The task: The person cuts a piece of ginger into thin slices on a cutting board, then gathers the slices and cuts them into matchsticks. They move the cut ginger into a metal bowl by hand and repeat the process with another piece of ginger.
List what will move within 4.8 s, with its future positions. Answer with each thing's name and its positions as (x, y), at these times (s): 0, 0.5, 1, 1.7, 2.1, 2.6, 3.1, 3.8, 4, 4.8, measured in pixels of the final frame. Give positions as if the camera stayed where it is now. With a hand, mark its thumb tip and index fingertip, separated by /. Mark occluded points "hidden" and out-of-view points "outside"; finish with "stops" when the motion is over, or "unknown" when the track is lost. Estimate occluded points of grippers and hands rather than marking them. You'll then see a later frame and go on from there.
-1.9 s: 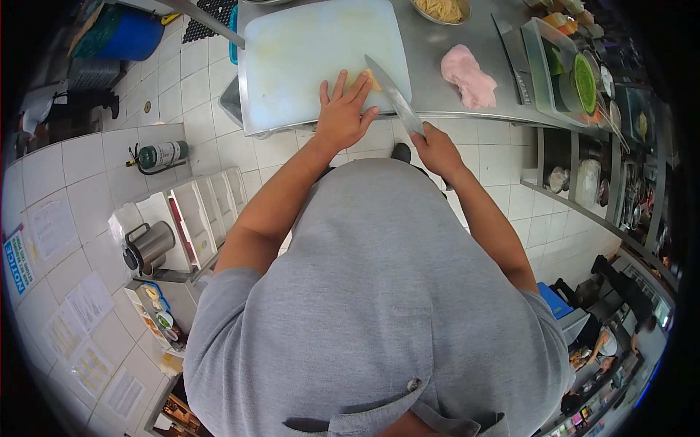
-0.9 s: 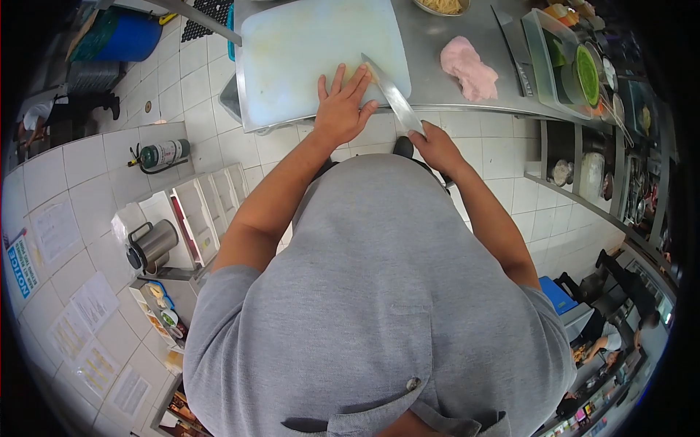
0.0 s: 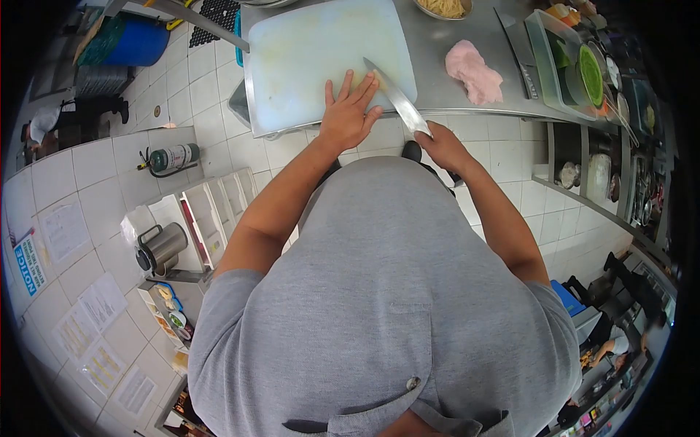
chef's knife: (400, 103) (384, 91) (394, 97) (423, 104) (409, 95) (402, 88) (402, 90) (397, 89) (401, 97) (392, 86)
thin ginger slices: hidden hidden (375, 72) (355, 80) hidden hidden hidden hidden hidden (359, 82)
left hand: (381, 109)/(375, 79) (382, 108)/(375, 80) (373, 81)/(375, 72) (347, 76)/(352, 66) (379, 101)/(377, 80) (383, 105)/(378, 82) stops
right hand: (415, 133)/(421, 133) (398, 116)/(406, 117) (409, 120)/(420, 122) (436, 139)/(445, 142) (425, 130)/(434, 134) (416, 117)/(426, 121) (415, 120)/(426, 125) (409, 114)/(416, 114) (415, 127)/(423, 129) (412, 110)/(420, 109)

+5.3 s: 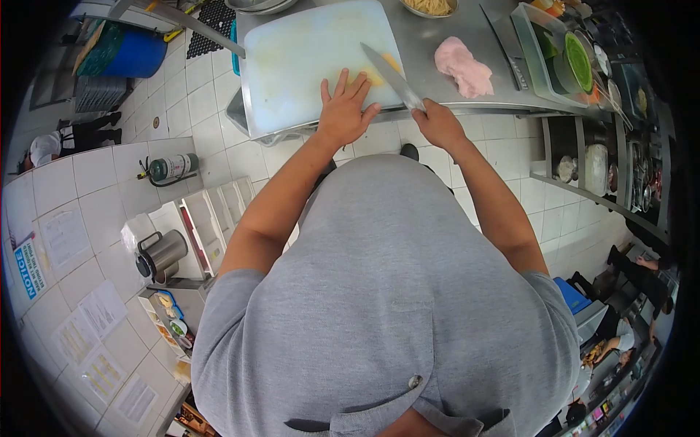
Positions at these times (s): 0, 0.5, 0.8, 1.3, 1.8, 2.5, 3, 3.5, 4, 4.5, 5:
chef's knife: (398, 83) (397, 95) (394, 95) (394, 99) (397, 90) (424, 85) (419, 110) (422, 125) (416, 111) (415, 109) (414, 102)
left hand: (378, 106)/(368, 79) (374, 105)/(367, 80) (374, 104)/(367, 79) (373, 104)/(367, 79) (375, 106)/(369, 83) (373, 70)/(369, 63) (362, 62)/(359, 57) (369, 61)/(369, 56) (341, 79)/(339, 72) (356, 90)/(354, 84) (380, 81)/(374, 70)
right hand: (414, 111)/(425, 114) (411, 124)/(417, 127) (408, 124)/(414, 129) (409, 127)/(413, 131) (420, 118)/(427, 118) (439, 122)/(449, 129) (437, 146)/(447, 151) (438, 160)/(447, 165) (433, 147)/(444, 151) (432, 145)/(443, 149) (431, 136)/(440, 143)

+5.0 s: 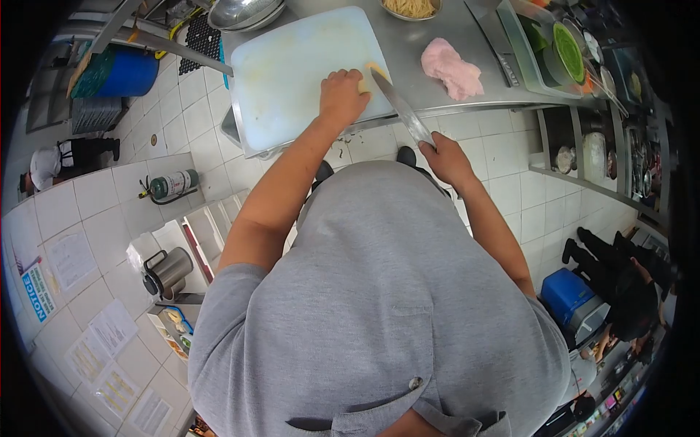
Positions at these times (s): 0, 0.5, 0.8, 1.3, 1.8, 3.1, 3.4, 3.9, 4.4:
chef's knife: (402, 110) (412, 115) (422, 108) (418, 122) (401, 105) (386, 96) (384, 97) (373, 89) (351, 93)
piece of peeled ginger: (378, 72) (378, 72) (378, 72) (363, 70) (371, 85) (370, 88) (371, 90) (368, 88) (366, 86)
thin ginger slices: (362, 85) (329, 90) stops
left hand: (367, 91)/(360, 81) (196, 75)/(192, 76) (292, 71)/(285, 64) (360, 82)/(361, 73) (371, 102)/(370, 88) (382, 110)/(370, 87) (385, 115)/(370, 87) (379, 118)/(370, 88) (340, 118)/(327, 90)
right hand: (421, 144)/(432, 149) (428, 148)/(438, 152) (437, 139)/(450, 147) (433, 158)/(443, 167) (419, 137)/(429, 140) (399, 123)/(410, 127) (396, 124)/(406, 127) (382, 115)/(392, 119) (370, 121)/(383, 123)

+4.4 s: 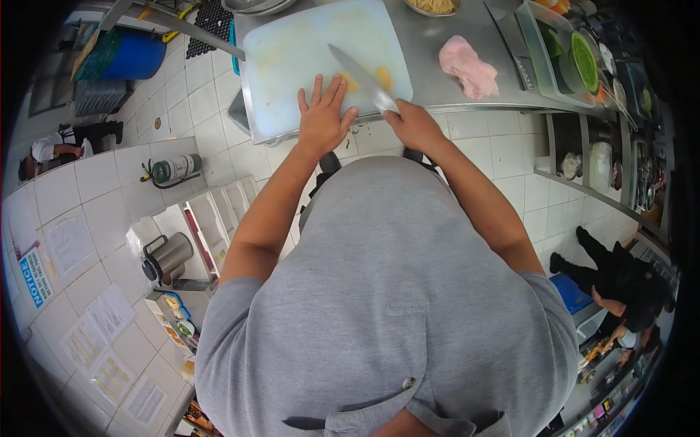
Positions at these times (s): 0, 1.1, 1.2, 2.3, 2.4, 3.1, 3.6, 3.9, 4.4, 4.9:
chef's knife: (367, 84) (403, 86) (400, 84) (391, 83) (389, 84) (412, 84) (404, 88) (404, 87) (405, 89) hidden
left hand: (355, 109)/(343, 79) (396, 112)/(387, 80) (394, 110)/(388, 81) (396, 111)/(387, 79) (395, 114)/(387, 81) (354, 108)/(340, 78) (392, 109)/(387, 79) stops
right hand: (386, 114)/(398, 116) (416, 119)/(425, 122) (413, 115)/(422, 119) (402, 113)/(411, 117) (400, 113)/(409, 117) (422, 116)/(432, 121) (417, 119)/(426, 123) stops

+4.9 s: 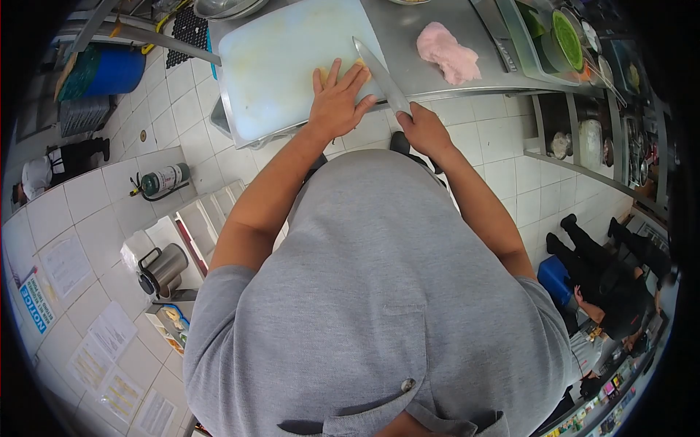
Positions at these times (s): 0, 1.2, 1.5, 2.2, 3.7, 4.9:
chef's knife: hidden (385, 83) (385, 84) (362, 77) (397, 77) (393, 72)
left hand: (374, 98)/(366, 70) (373, 98)/(365, 69) (374, 98)/(365, 69) (347, 61)/(330, 58) (367, 76)/(362, 57) (339, 90)/(331, 77)

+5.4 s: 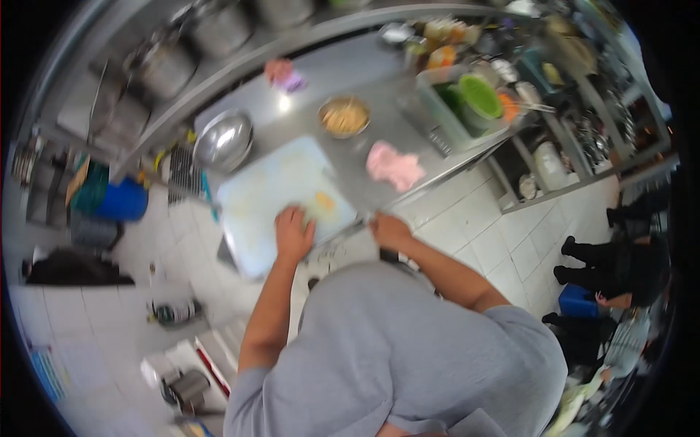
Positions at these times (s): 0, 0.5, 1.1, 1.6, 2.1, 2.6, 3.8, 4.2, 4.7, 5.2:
chef's knife: (350, 199) (354, 203) (348, 207) (347, 207) (345, 209) (345, 207) (345, 208) (344, 209) (336, 206) (329, 201)
piece of peeled ginger: (325, 201) (325, 204) (329, 209) (327, 206) (327, 207) (327, 207) (327, 208) (326, 207) (324, 205) (305, 209)
thin ginger slices: (308, 217) (288, 228) (288, 228) (288, 228) (288, 228) (288, 228) (288, 228) (288, 228) (288, 228) hidden
left hand: (313, 222)/(305, 212) (332, 209)/(323, 195) (339, 226)/(330, 208) (340, 225)/(328, 206) unknown
right hand: (370, 224)/(377, 223) (374, 227)/(381, 225) (368, 229)/(376, 228) (366, 230)/(376, 229) (366, 231)/(375, 230) (367, 230)/(375, 229) (363, 230)/(372, 229) (363, 231)/(372, 229) (353, 226)/(362, 225) (349, 227)/(362, 228)

